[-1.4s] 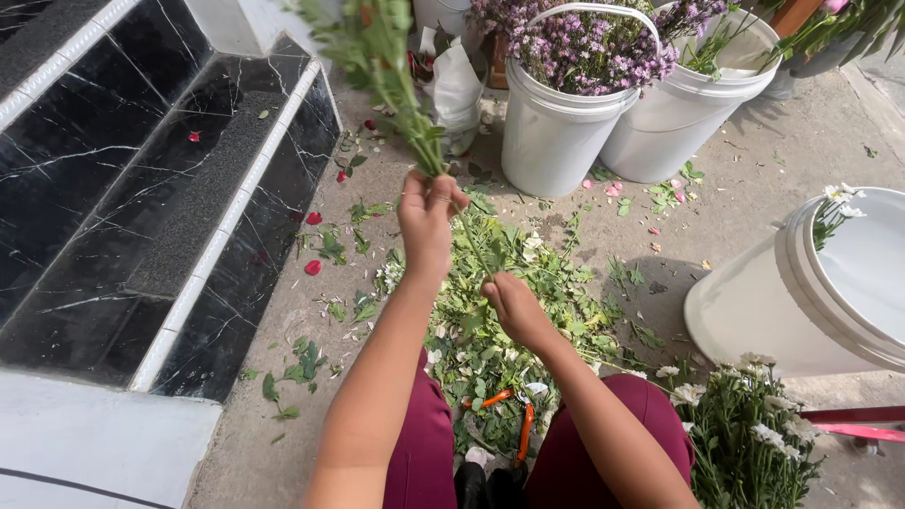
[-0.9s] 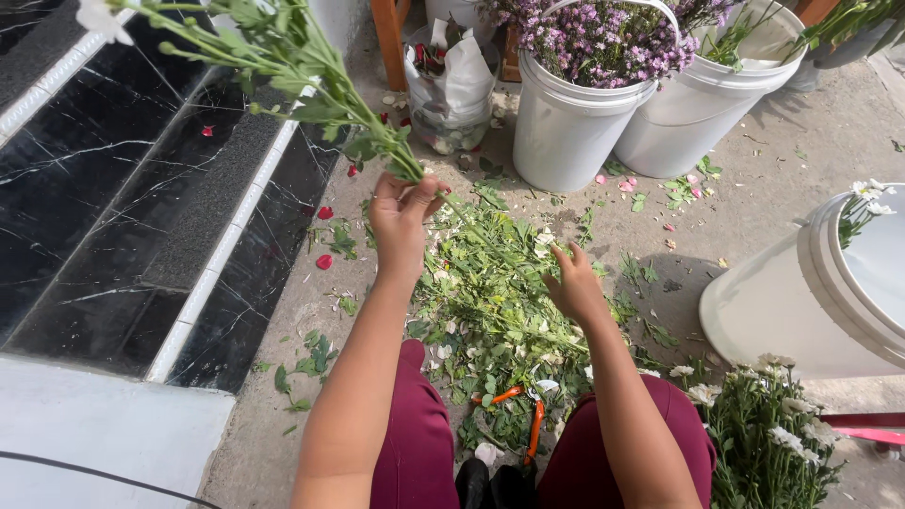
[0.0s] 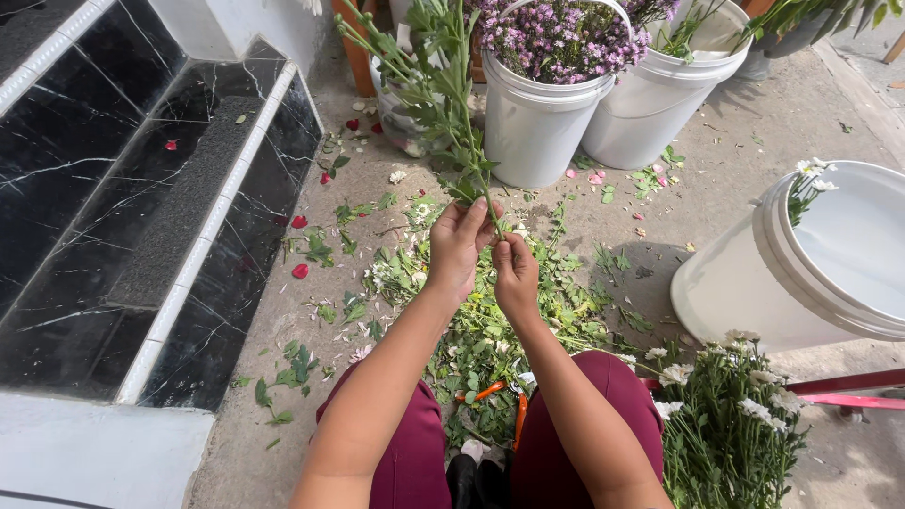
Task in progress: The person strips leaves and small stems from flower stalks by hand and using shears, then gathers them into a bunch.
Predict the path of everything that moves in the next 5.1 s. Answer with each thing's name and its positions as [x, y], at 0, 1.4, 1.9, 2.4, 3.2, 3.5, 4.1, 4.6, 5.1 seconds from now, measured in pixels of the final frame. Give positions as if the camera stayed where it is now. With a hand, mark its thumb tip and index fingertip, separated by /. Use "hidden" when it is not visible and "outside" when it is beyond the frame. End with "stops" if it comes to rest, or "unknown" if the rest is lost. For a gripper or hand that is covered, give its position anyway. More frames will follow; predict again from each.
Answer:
white chrysanthemum stalk: [460, 120] outside hidden hidden hidden hidden hidden hidden hidden
white chrysanthemum stalk: hidden hidden hidden hidden [485, 172] [595, 160] [399, 131] [320, 119] [429, 130]
right hand: [505, 247]/[490, 252] outside outside outside [550, 322]/[560, 263] [530, 304]/[520, 278] [490, 305]/[494, 301] [476, 288]/[479, 293] [487, 249]/[503, 207]

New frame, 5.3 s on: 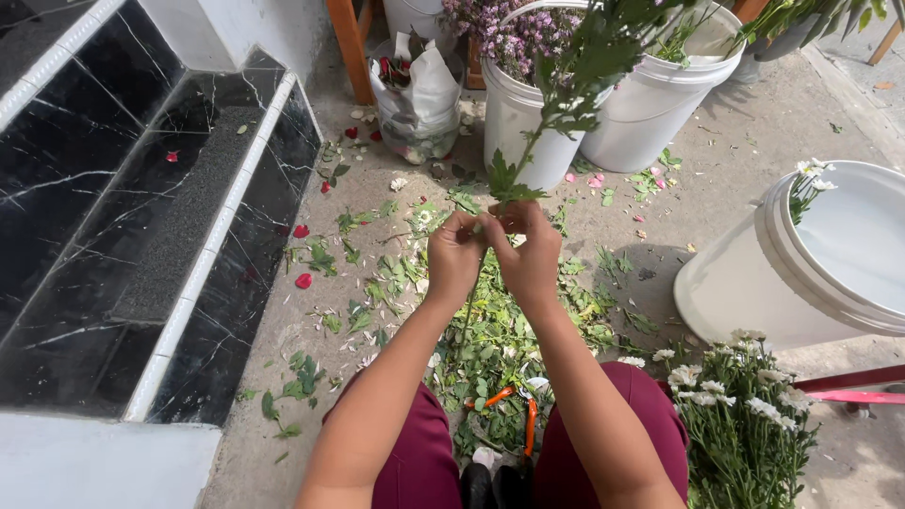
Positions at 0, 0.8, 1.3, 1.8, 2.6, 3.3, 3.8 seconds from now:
white chrysanthemum stalk: [534, 141] [503, 195] [521, 184] [502, 186] outside hidden hidden
left hand: [497, 232]/[494, 237] [547, 246]/[546, 242] [552, 243]/[544, 237] [534, 219]/[535, 210] [574, 317]/[575, 318] [516, 322]/[515, 328] [501, 343]/[511, 342]
right hand: [481, 226]/[501, 211] [542, 258]/[543, 262] [539, 260]/[547, 257] [595, 273]/[584, 263] outside outside outside

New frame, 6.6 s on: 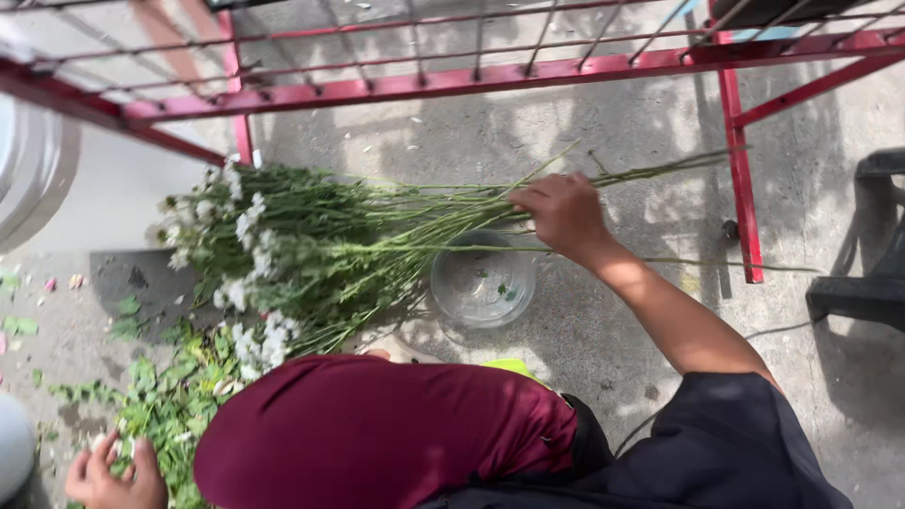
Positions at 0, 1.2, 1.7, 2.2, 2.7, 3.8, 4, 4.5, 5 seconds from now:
bunch of white chrysanthemums: hidden [440, 286] [445, 269] [404, 274] [179, 270] [85, 432] [55, 469] [94, 425] [134, 350]
right hand: [520, 206]/[512, 208] [520, 247]/[514, 267] [493, 280]/[486, 274] [491, 302]/[497, 300] [367, 337]/[372, 345] [329, 335]/[308, 335] [296, 322]/[270, 303] [301, 417]/[288, 394] [311, 386]/[300, 378]

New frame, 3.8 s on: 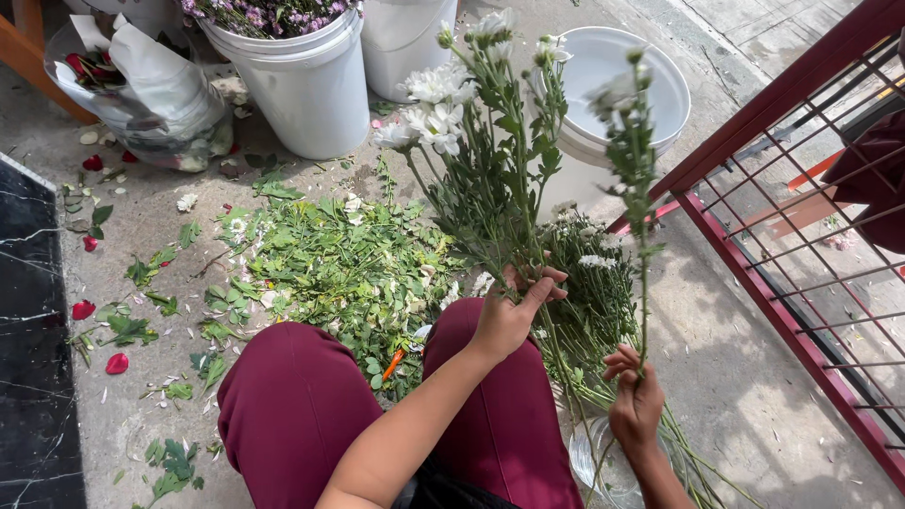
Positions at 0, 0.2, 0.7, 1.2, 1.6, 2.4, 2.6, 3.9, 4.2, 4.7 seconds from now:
bunch of white chrysanthemums: [516, 240] [518, 240] [538, 249] [608, 263] [588, 259] [537, 270] [527, 273] [414, 324] [409, 331] [428, 348]
left hand: [551, 287]/[561, 287] [557, 294]/[564, 290] [537, 299]/[583, 299] [526, 285]/[560, 270] [582, 296]/[601, 295] [594, 323]/[585, 326] [569, 321]/[568, 337] [504, 379]/[484, 355] [494, 391]/[474, 374] [513, 407]/[491, 395]
right hand: [628, 374]/[618, 357] [678, 358]/[674, 334] [574, 376]/[567, 357] [619, 379]/[611, 367] [627, 387]/[616, 380] [581, 409]/[584, 374] [562, 423]/[583, 389] [559, 381]/[558, 362] [676, 387]/[664, 372] [643, 380]/[645, 384]

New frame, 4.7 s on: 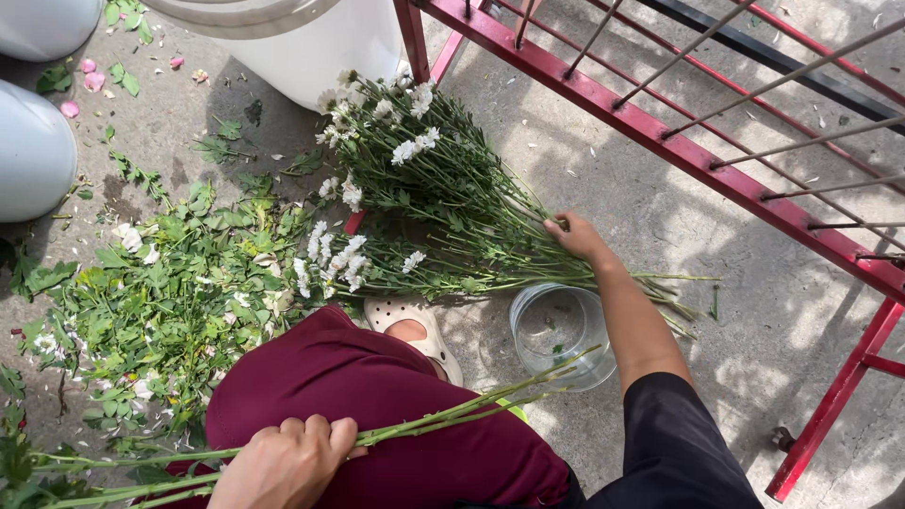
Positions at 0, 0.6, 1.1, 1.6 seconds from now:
bunch of white chrysanthemums: [212, 467] [222, 472] [223, 471] [128, 421]
leafy white flower stalks: [481, 205] [485, 213] [489, 205] [488, 231]
left hand: [357, 447]/[321, 457] [334, 445]/[330, 459] [326, 448]/[334, 453] [388, 433]/[362, 421]
right hand: [546, 228]/[555, 222] [589, 264]/[588, 249] [618, 282]/[620, 275] [695, 301]/[697, 260]

